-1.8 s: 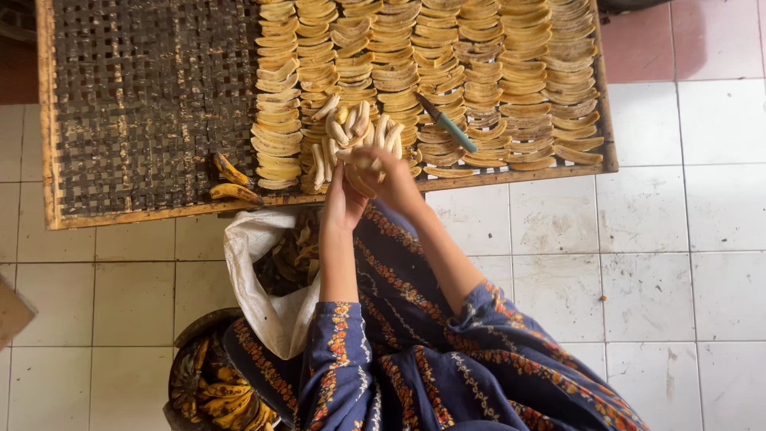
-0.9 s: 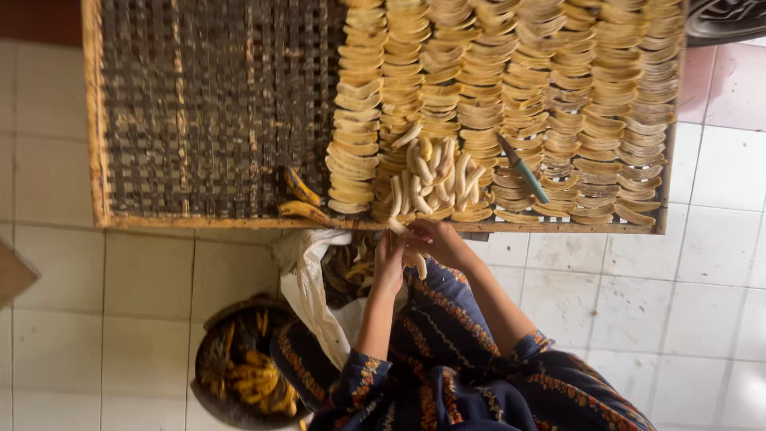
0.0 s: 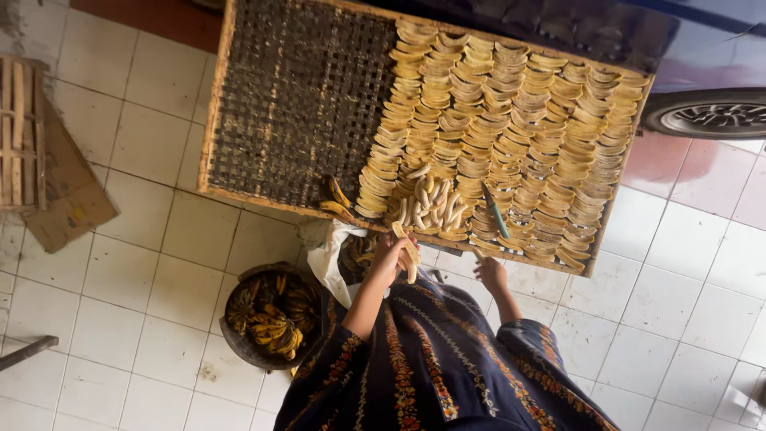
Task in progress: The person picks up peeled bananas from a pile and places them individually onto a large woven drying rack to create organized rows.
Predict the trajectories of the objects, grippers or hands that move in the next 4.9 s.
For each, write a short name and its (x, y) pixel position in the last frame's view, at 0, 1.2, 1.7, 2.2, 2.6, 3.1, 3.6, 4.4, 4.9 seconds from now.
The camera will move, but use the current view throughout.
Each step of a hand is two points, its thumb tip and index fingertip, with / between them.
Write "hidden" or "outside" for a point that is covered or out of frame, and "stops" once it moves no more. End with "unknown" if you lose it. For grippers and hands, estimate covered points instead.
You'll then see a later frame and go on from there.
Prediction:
peeled banana slice: (478, 254) (472, 243) (528, 213) (481, 186) (444, 165) (400, 139) (326, 94) (343, 5) outside
peeled banana slice: (403, 236) (312, 225) (317, 257) (309, 256) (269, 177) (220, 135) (184, 104) (249, 73) (286, 53)
peeled banana slice: (409, 266) (334, 247) (337, 274) (334, 271) (299, 201) (252, 168) (216, 142) (268, 109) (294, 86)
left hand: (406, 239)/(407, 233) (316, 227)/(317, 221) (313, 259)/(313, 250) (304, 263)/(301, 253) (276, 188)/(277, 181) (234, 147)/(239, 143) (200, 121)/(206, 119) (257, 89)/(263, 87) (290, 65)/(298, 63)
right hand: (477, 263)/(473, 258) (470, 249)/(472, 258) (517, 221)/(517, 227) (508, 223)/(513, 228) (476, 189)/(478, 181) (424, 156)/(430, 155) (351, 118)/(360, 121) (373, 41)/(380, 39) (420, 14)/(423, 8)

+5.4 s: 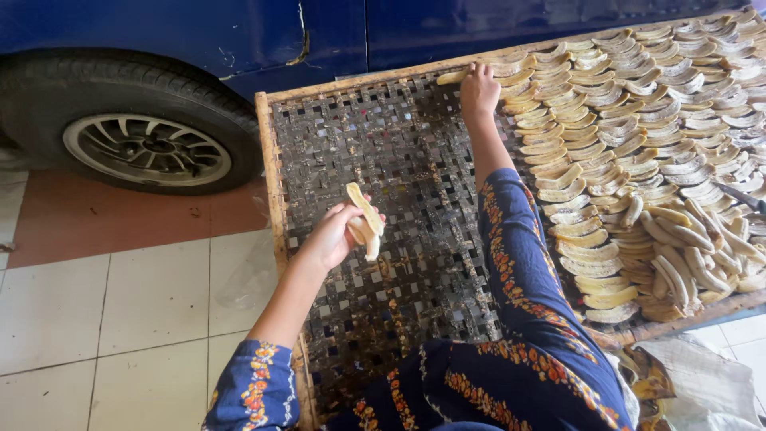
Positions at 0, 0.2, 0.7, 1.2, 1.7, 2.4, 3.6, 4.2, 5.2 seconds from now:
peeled banana slice: (451, 78) (446, 70) (483, 24) stops
peeled banana slice: (365, 208) (371, 196) (383, 185) (418, 117) (474, 34) (491, 34) stops
peeled banana slice: (371, 242) (378, 227) (390, 217) (395, 191) (396, 186) (389, 154) (505, 45) stops
peeled banana slice: (357, 232) (364, 220) (375, 210) (382, 198) (384, 195) (380, 185) (377, 182) (497, 65) (515, 56)
left hand: (358, 209)/(369, 201) (367, 196)/(377, 187) (378, 183)/(386, 170) (377, 158)/(384, 157) (384, 173)/(386, 153) (372, 158)/(366, 147) (354, 158)/(358, 145) (367, 167)/(365, 151) (398, 189)/(394, 169)
right hand: (470, 78)/(475, 65) (463, 67)/(467, 66) (418, 75)/(426, 78) (418, 110)/(422, 111) (487, 32)/(505, 31) (390, 171)/(395, 162) (385, 166)/(388, 151) (520, 53)/(516, 61) (711, 234)/(755, 181)

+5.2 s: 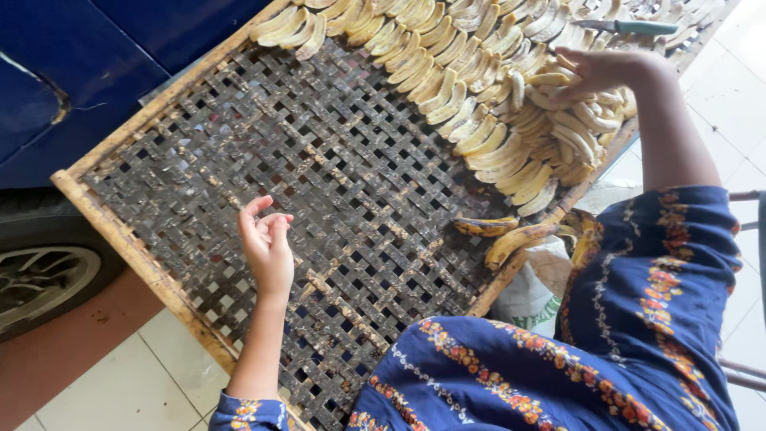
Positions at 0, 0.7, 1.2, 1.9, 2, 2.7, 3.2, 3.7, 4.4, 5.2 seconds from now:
bunch of peeled banana slices: (553, 91) (543, 90) (518, 67) (320, 215) (318, 216) (317, 218) (325, 221) (324, 220) (323, 219) (331, 221)
peeled banana slice: hidden hidden hidden hidden hidden (372, 203) (364, 201) (357, 198) stops
peeled banana slice: hidden hidden hidden (279, 199) (277, 196) (276, 202) (282, 195) (315, 117) (322, 57) (322, 57)
peeled banana slice: hidden hidden hidden hidden hidden hidden hidden (293, 202) (295, 202) (328, 73)
left hand: (281, 218)/(266, 203) (322, 227)/(314, 210) (343, 225)/(340, 208) (299, 192)/(314, 180) (301, 193)/(311, 180) (302, 199)/(310, 192) (294, 198)/(304, 174) (292, 198)/(309, 189) (294, 195)/(311, 179) (301, 196)/(302, 176)
right hand: (555, 102)/(560, 44) (550, 114)/(535, 66) (514, 91)/(505, 46) (310, 193)/(311, 187) (312, 190)/(312, 174) (355, 198)/(351, 194) (308, 212)/(298, 188) (323, 116)/(318, 120) (304, 96)/(303, 95) (354, 72)/(348, 58)

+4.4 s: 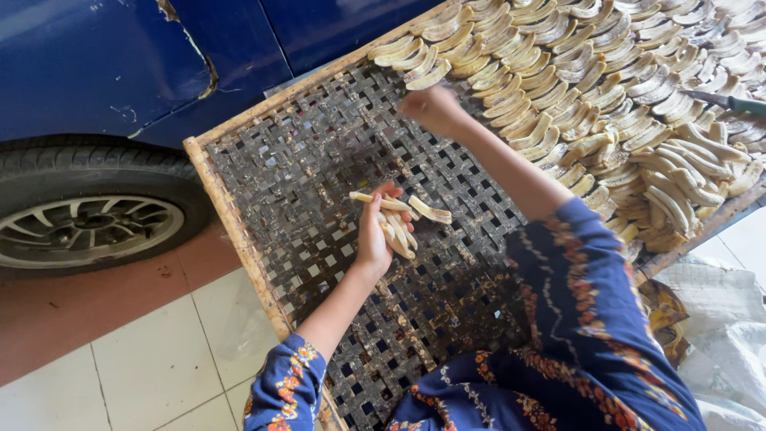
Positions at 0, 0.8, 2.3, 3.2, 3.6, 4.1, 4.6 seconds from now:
peeled banana slice: (430, 212) (430, 212) (430, 212) (427, 137) (426, 105) (450, 106) (462, 103)
peeled banana slice: (378, 201) (432, 93) (441, 86) stops
right hand: (403, 109)/(401, 107) (453, 96)/(451, 83) (460, 88)/(470, 82) (442, 182)/(437, 172) (444, 106)/(440, 93) (463, 108)/(460, 87) (394, 223)/(397, 213)

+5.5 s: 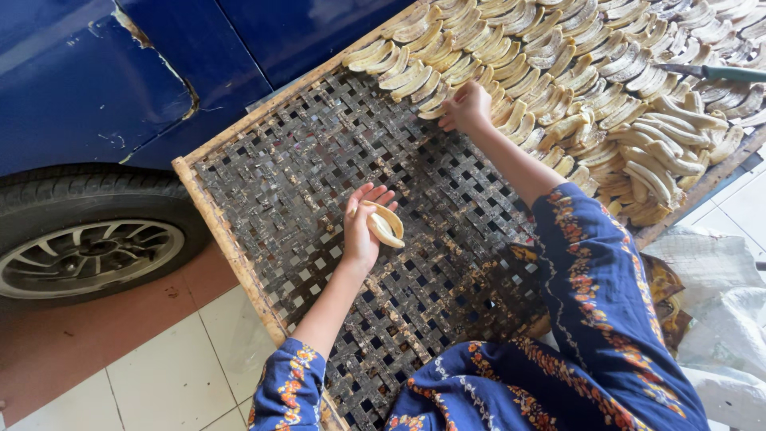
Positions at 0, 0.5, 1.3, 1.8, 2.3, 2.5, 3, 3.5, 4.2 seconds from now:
bunch of peeled banana slices: (384, 225) (384, 223) (385, 233) (386, 234) (391, 237) (386, 214) (383, 213) (375, 229) (424, 175)
peeled banana slice: (390, 220) (387, 212) (435, 120) (445, 115) stops
left hand: (372, 205)/(371, 184) (376, 211)/(367, 178) (379, 203)/(377, 179) (370, 201)/(374, 180) (374, 201)/(374, 183) (392, 205)/(384, 189) (383, 206)/(380, 196) (378, 207)/(371, 200) (410, 144)/(412, 144)
right hand: (444, 101)/(456, 99) (404, 186)/(400, 179) (451, 121)/(452, 120) (423, 152)/(421, 144) (381, 230)/(378, 213) (395, 202)/(387, 194) (395, 219)/(393, 208) (444, 140)/(448, 134) (416, 162)/(424, 159)

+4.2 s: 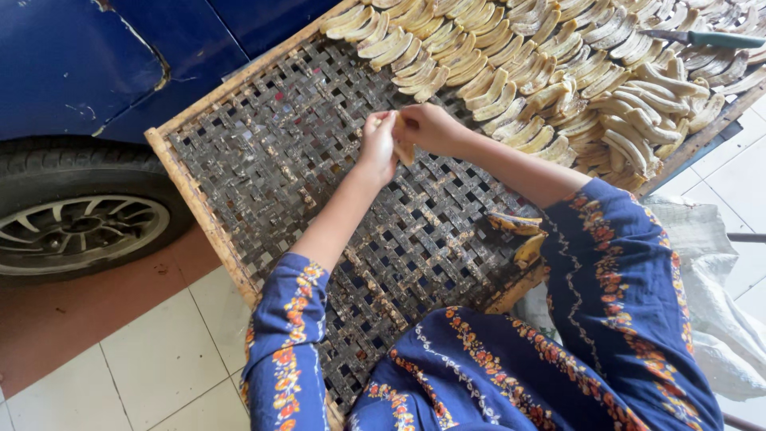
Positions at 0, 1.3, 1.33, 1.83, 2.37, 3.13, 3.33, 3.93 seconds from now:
bunch of peeled banana slices: (402, 146) (437, 110) (439, 109) (449, 103) stops
bunch of peeled banana slices: hidden hidden hidden (622, 110) (625, 137) (630, 107) (636, 91) (425, 157)
left hand: (391, 115)/(393, 115) (414, 135)/(410, 120) (414, 136)/(411, 121) (419, 146)/(419, 130) (415, 146)/(418, 133) (437, 144)/(442, 132) (459, 153)/(468, 145) (421, 132)/(435, 129)
right hand: (396, 133)/(404, 130) (453, 104)/(450, 98) (455, 103)/(452, 97) (468, 90)/(484, 73) (618, 162)/(629, 122) (626, 131)/(637, 111) (613, 102)/(620, 82) (438, 145)/(433, 120)

